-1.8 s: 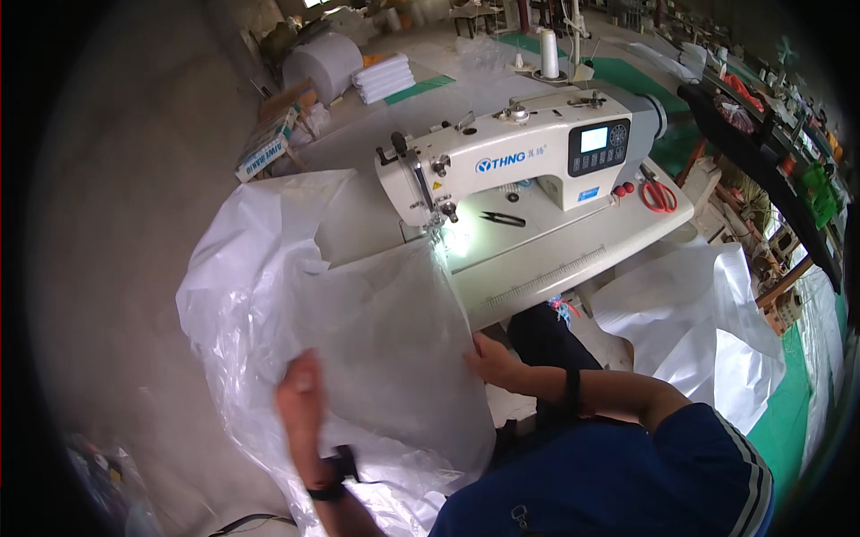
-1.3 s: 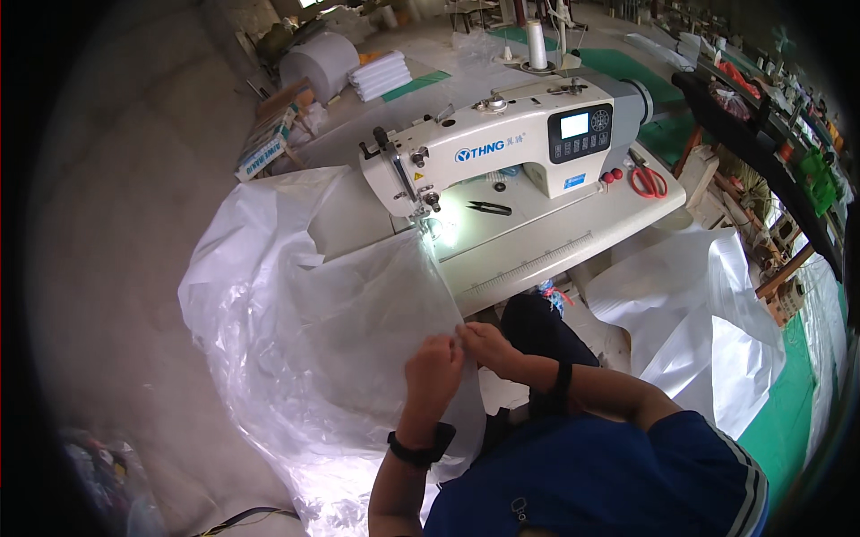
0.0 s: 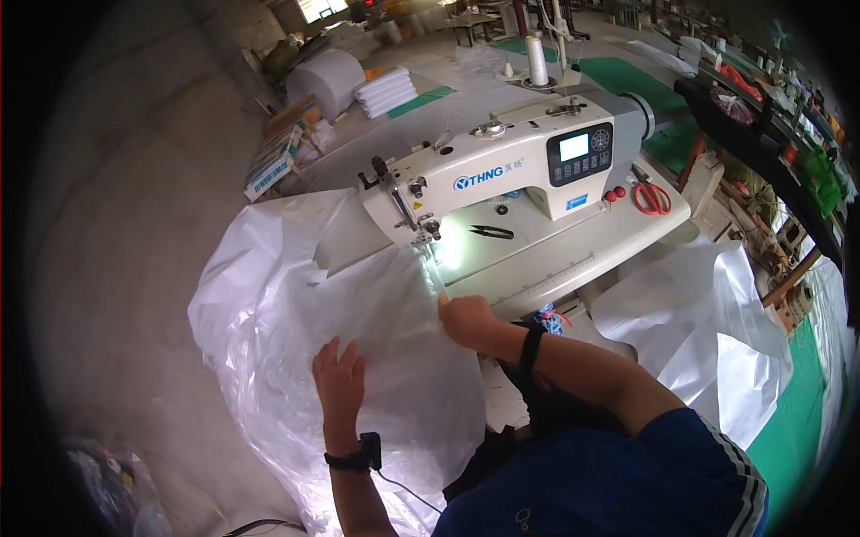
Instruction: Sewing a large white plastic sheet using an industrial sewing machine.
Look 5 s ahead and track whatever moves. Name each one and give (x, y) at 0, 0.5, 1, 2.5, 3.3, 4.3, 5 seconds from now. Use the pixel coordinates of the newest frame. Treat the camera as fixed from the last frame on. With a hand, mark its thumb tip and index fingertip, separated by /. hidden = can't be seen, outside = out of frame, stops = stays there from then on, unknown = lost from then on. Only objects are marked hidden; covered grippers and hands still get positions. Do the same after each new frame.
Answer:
large translucent white plastic sheet: (329, 349) (326, 340) (323, 348) (325, 340) (324, 319) (341, 380) (337, 354)
left hand: (363, 362)/(358, 347) (349, 333)/(335, 318) (344, 320)/(329, 306) (362, 363)/(346, 348) (422, 392)/(411, 379) (457, 413)/(444, 413) (505, 432)/(492, 428)
right hand: (453, 318)/(447, 301) (450, 314)/(456, 302) (457, 408)/(459, 402) (449, 303)/(449, 291) (445, 381)/(449, 388) (464, 380)/(460, 384) (472, 375)/(463, 343)

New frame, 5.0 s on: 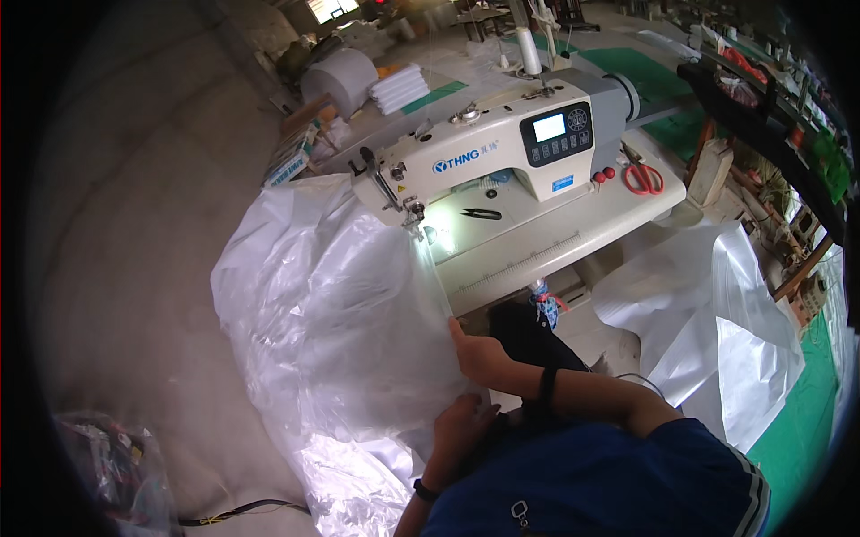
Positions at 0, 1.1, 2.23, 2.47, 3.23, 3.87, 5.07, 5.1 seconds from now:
large translucent white plastic sheet: (333, 329) (328, 304) (344, 327) (342, 329) (334, 323) (333, 306) (315, 298) (314, 297)
left hand: (490, 411)/(478, 406) (334, 319)/(322, 310) (478, 394)/(474, 391) (503, 398)/(501, 389) (310, 413)/(317, 409) (290, 354)/(292, 349) (394, 297)/(388, 285) (384, 299)/(377, 285)
right hand: (462, 354)/(453, 322) (433, 278)/(440, 266) (480, 376)/(473, 376) (485, 369)/(480, 371) (488, 376)/(475, 353) (459, 320)/(453, 297) (436, 260)/(438, 265) (434, 261)/(437, 268)

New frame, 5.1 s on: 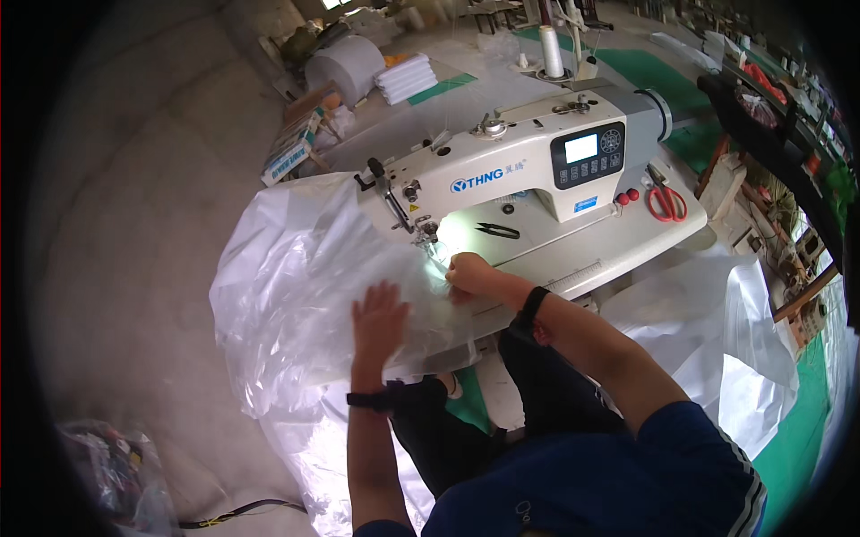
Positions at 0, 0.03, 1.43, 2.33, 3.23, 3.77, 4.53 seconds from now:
large translucent white plastic sheet: (320, 309) (318, 309) (315, 297) (312, 296) stops
left hand: (405, 314)/(398, 300) (394, 314)/(386, 298) (429, 291)/(429, 285) (437, 279)/(432, 281) (438, 292)/(445, 277) (441, 296)/(449, 280) (440, 288)/(439, 281)
right hand: (449, 274)/(451, 278) (448, 275)/(449, 282) (422, 302)/(419, 301) (450, 276)/(455, 273) (452, 277)/(457, 270) (463, 300)/(463, 294) (452, 282)/(453, 277)

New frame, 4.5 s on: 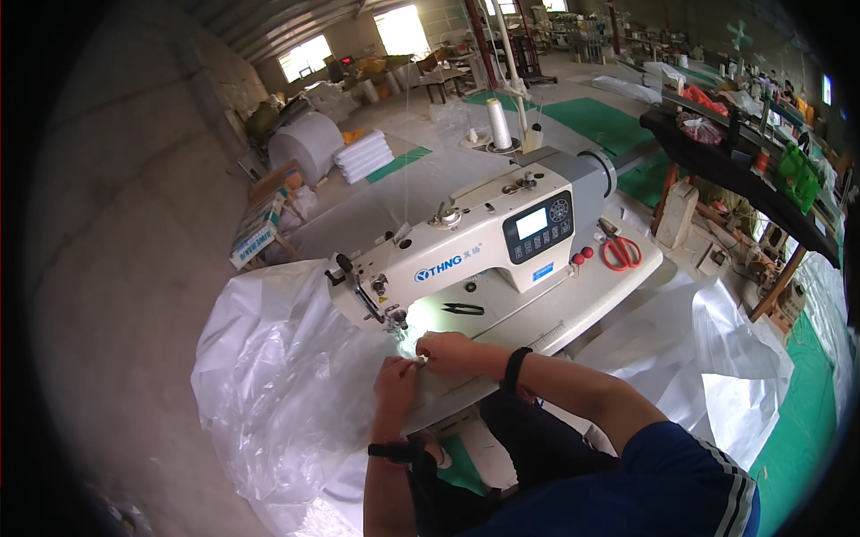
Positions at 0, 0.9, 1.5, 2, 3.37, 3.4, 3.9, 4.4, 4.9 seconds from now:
large translucent white plastic sheet: (289, 383) (290, 394) (291, 388) (288, 390) (288, 398) (287, 399) (312, 418) (336, 439) (304, 446)
left hand: (414, 367)/(413, 361) (412, 373)/(411, 354) (412, 374)/(416, 358) (398, 359)/(403, 344) (341, 482)/(338, 477) (344, 484)/(339, 475) (276, 517)/(271, 518) (264, 528)/(260, 530) outside
right hand: (426, 361)/(425, 356) (425, 358)/(432, 356) (435, 360)/(424, 354) (427, 351)/(420, 349) (360, 517)/(335, 485) (362, 515)/(337, 483) (438, 500)/(415, 476) (470, 449)/(459, 457) (424, 475)/(423, 478)

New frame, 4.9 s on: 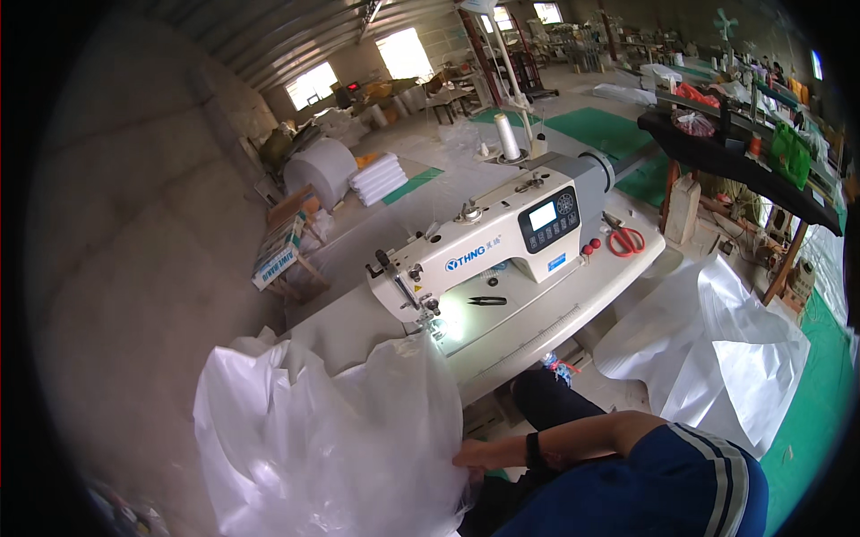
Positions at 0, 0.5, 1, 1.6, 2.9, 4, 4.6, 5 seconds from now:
large translucent white plastic sheet: (336, 443) (352, 439) (347, 432) (353, 450) (349, 437) (371, 438) (368, 444) (362, 450)
left hand: outside (354, 425)/(336, 414) (327, 421)/(313, 409) (391, 418)/(374, 403) (371, 392)/(357, 378) (456, 408)/(444, 402) (481, 417)/(469, 416) (491, 423)/(484, 423)
right hand: (455, 465)/(454, 469) (486, 480)/(491, 484) (487, 496)/(499, 502) (469, 431)/(466, 437) (460, 378)/(454, 356) (486, 422)/(484, 429) (486, 403)/(486, 408) (483, 402)/(486, 408)

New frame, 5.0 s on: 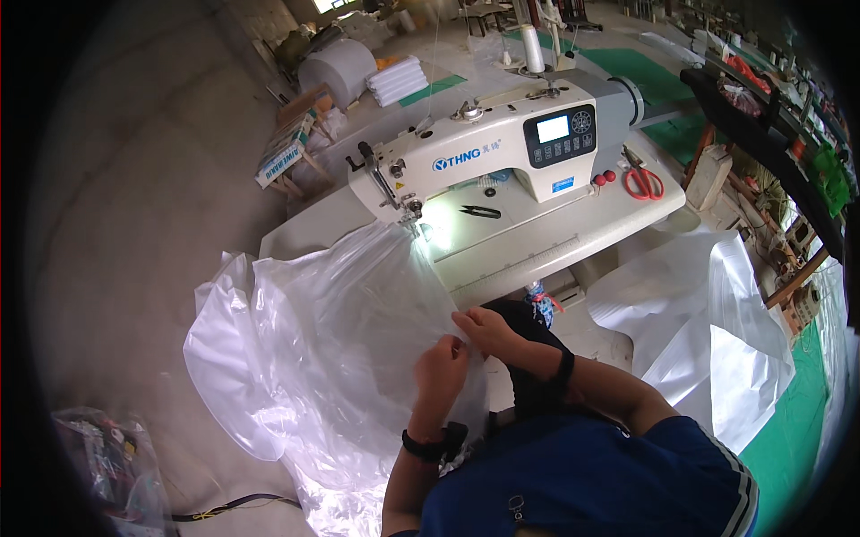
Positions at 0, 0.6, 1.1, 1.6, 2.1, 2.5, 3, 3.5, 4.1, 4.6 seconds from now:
large translucent white plastic sheet: (329, 356) (334, 349) (323, 331) (313, 314) (334, 310) (331, 322) (336, 340) (342, 337) (342, 342) (343, 335)
left hand: (465, 346)/(459, 344) (364, 344)/(346, 327) (349, 303)/(337, 290) (342, 330)/(329, 317) (327, 324)/(314, 310) (325, 312)/(314, 296) (359, 319)/(345, 303) (393, 336)/(379, 326) (473, 363)/(467, 365) (482, 375)/(474, 373)
right hand: (461, 322)/(464, 328) (457, 324)/(450, 295) (435, 273)/(436, 265) (416, 345)/(415, 348) (459, 389)/(447, 388) (464, 446)/(471, 445) (455, 382)/(455, 386) (485, 356)/(479, 362) (463, 334)/(469, 341) (471, 350)/(463, 314)

